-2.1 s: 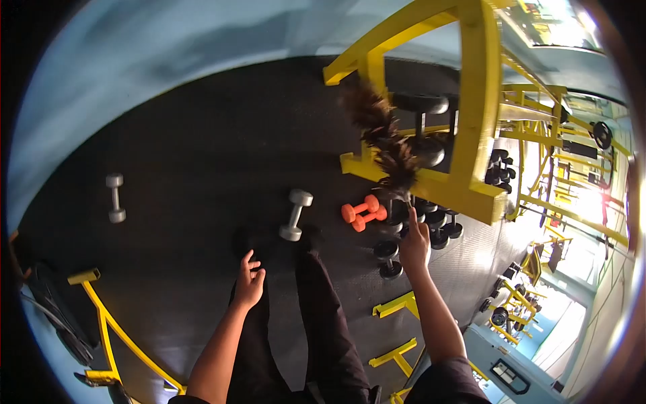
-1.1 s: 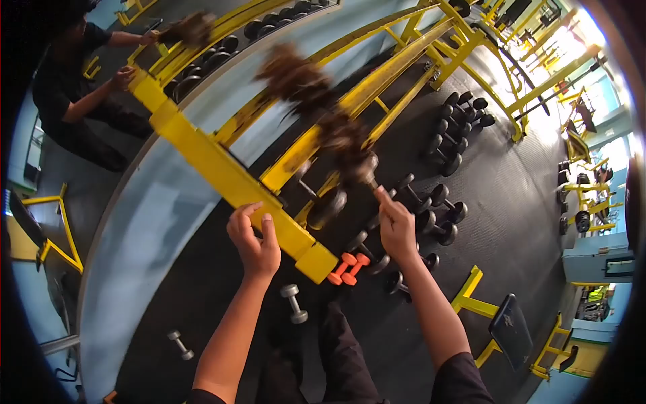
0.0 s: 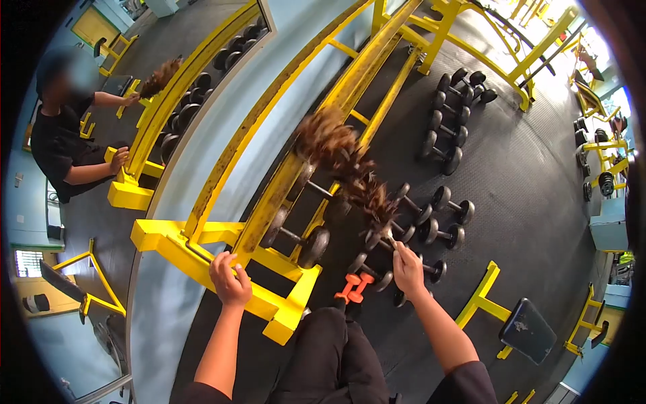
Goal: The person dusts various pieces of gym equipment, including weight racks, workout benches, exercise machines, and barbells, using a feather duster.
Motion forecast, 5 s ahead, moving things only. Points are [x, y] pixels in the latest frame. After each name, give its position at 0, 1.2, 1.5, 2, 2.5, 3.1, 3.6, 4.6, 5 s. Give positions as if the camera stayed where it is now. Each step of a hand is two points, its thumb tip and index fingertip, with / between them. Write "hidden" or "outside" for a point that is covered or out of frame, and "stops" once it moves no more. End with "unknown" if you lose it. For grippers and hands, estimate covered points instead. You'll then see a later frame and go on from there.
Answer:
brown feather duster: [353, 177] [418, 61] [438, 19] outside outside outside outside [441, 54] [450, 30]
left hand: [238, 266]/[233, 257] [338, 104]/[330, 91] [376, 40]/[367, 32] [387, 48]/[381, 47] [366, 42]/[362, 37] [402, 14]/[397, 4] [408, 7]/[398, 11] stops
right hand: [396, 255]/[395, 244] [456, 101]/[455, 99] [455, 47]/[455, 47] outside outside [453, 12]/[451, 13] [452, 10]/[450, 11] [445, 68]/[442, 70] [467, 51]/[465, 51]

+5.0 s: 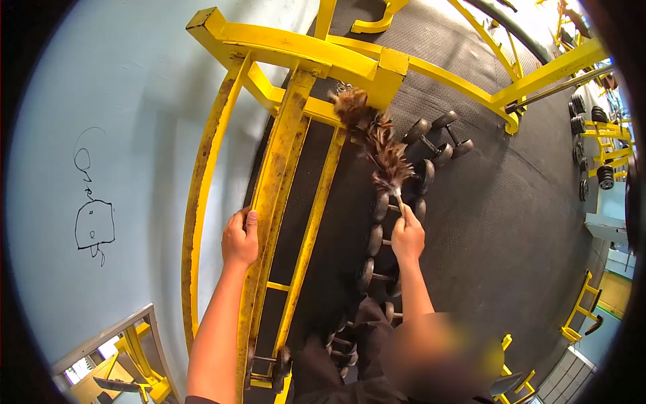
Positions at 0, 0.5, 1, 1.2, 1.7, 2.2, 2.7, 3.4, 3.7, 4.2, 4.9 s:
brown feather duster: [380, 146] [364, 132] [280, 101] [334, 111] [369, 157] [165, 58] [179, 125] [288, 284] [325, 154] [312, 291] [283, 339]
left hand: [254, 211]/[251, 210] [253, 212]/[249, 210] [254, 211]/[251, 210] [254, 211]/[250, 209] [253, 212]/[249, 210] [254, 213]/[249, 217] [251, 213]/[246, 214] [254, 211]/[250, 211] [255, 210]/[251, 212] [250, 259]/[238, 241] [253, 398]/[248, 394]
right hand: [404, 221]/[404, 206] [375, 204]/[376, 190] [296, 177]/[295, 167] [317, 192]/[322, 180] [361, 251]/[364, 235] [248, 60]/[246, 45] [223, 114]/[225, 109] [325, 298]/[326, 298] [364, 196]/[364, 196] [355, 320]/[355, 316] [323, 351]/[326, 348]

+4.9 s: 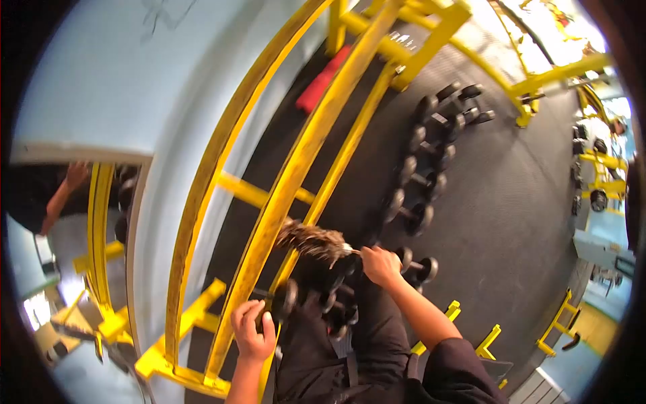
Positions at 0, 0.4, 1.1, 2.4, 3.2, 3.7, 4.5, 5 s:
brown feather duster: [313, 241] [486, 162] [494, 154] hidden hidden outside outside hidden
left hand: [267, 317]/[262, 306] [410, 249]/[409, 221] [488, 106]/[462, 123] [533, 7]/[526, 7] unknown
right hand: [365, 259]/[367, 257] [489, 240]/[487, 237] [507, 227]/[501, 224] unknown

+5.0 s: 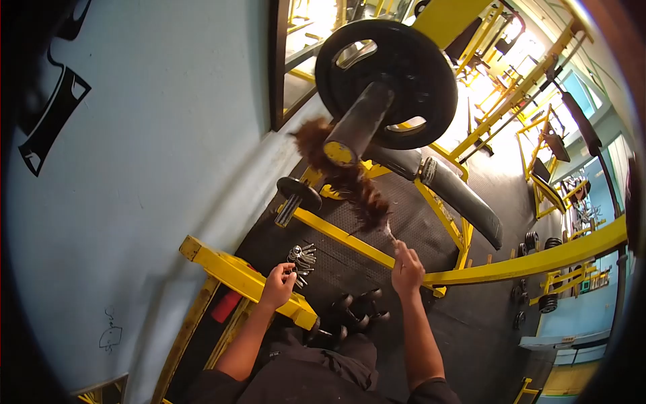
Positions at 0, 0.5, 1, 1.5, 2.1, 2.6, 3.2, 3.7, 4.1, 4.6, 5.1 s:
brown feather duster: [352, 184] [394, 207] [486, 49] hidden hidden [618, 261] hidden [557, 287] [565, 279] [522, 287] [487, 324]
left hand: [295, 274]/[292, 266] [310, 249]/[307, 234] [425, 188]/[427, 134] [469, 99]/[462, 34] [522, 174]/[530, 103] unknown
right hand: [397, 255]/[397, 245] [436, 278]/[438, 272] [544, 189]/[546, 181] unknown

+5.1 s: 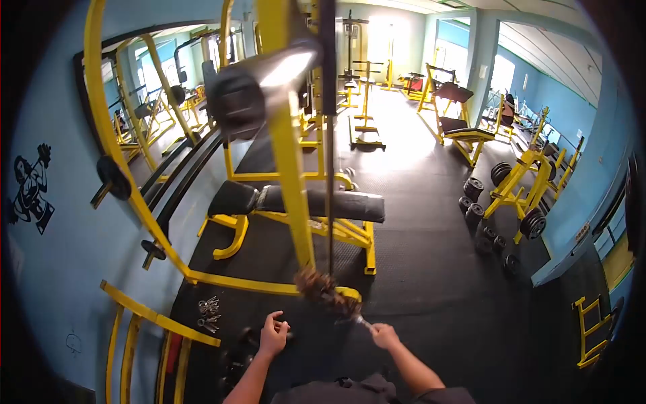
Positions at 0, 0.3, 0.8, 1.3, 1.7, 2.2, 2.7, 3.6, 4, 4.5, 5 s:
brown feather duster: [331, 296] [406, 306] [434, 256] [423, 186] [385, 141] [341, 70] [337, 66] [338, 82] [326, 77] [322, 71] [352, 60]
left hand: [286, 325]/[281, 314] [374, 286]/[369, 299] [391, 284]/[384, 284] [409, 180]/[404, 178] [384, 145]/[377, 142] [352, 58]/[353, 43] [329, 50]/[326, 35] [330, 39]/[323, 36] [331, 55]/[332, 44] [329, 52]/[330, 41] [326, 46]/[326, 38]
right hand: [371, 329]/[370, 327] [431, 342]/[430, 342] [454, 291]/[455, 291] [452, 212]/[450, 213] [422, 158]/[420, 159] [367, 86]/[363, 84] [356, 89]/[353, 86] [356, 96]/[352, 93] [356, 101]/[353, 98] [351, 90]/[348, 87] [366, 85]/[364, 83]

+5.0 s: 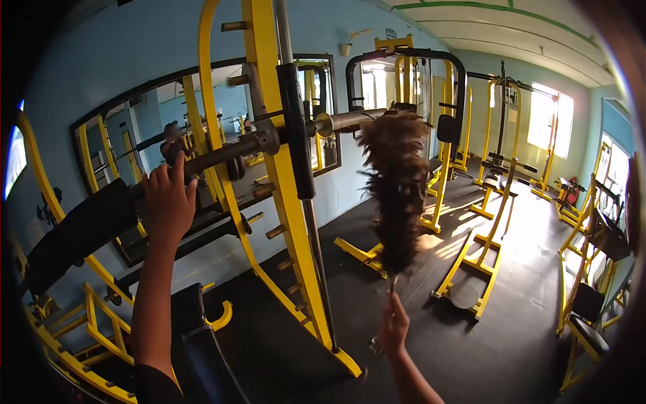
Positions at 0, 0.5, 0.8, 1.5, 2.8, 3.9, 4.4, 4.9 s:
brown feather duster: [397, 197] [398, 166] [375, 164] [317, 268] outside outside outside [208, 347]
left hand: [190, 182]/[179, 154] [211, 160]/[195, 156] [209, 163]/[195, 155] [227, 279]/[213, 267] outside outside outside [213, 396]/[204, 403]
right hand: [387, 307]/[388, 295] [399, 232]/[398, 225] [395, 228]/[395, 222] [369, 304]/[367, 310] [264, 381]/[266, 381] outside [253, 402]/[258, 402] [236, 341]/[237, 342]

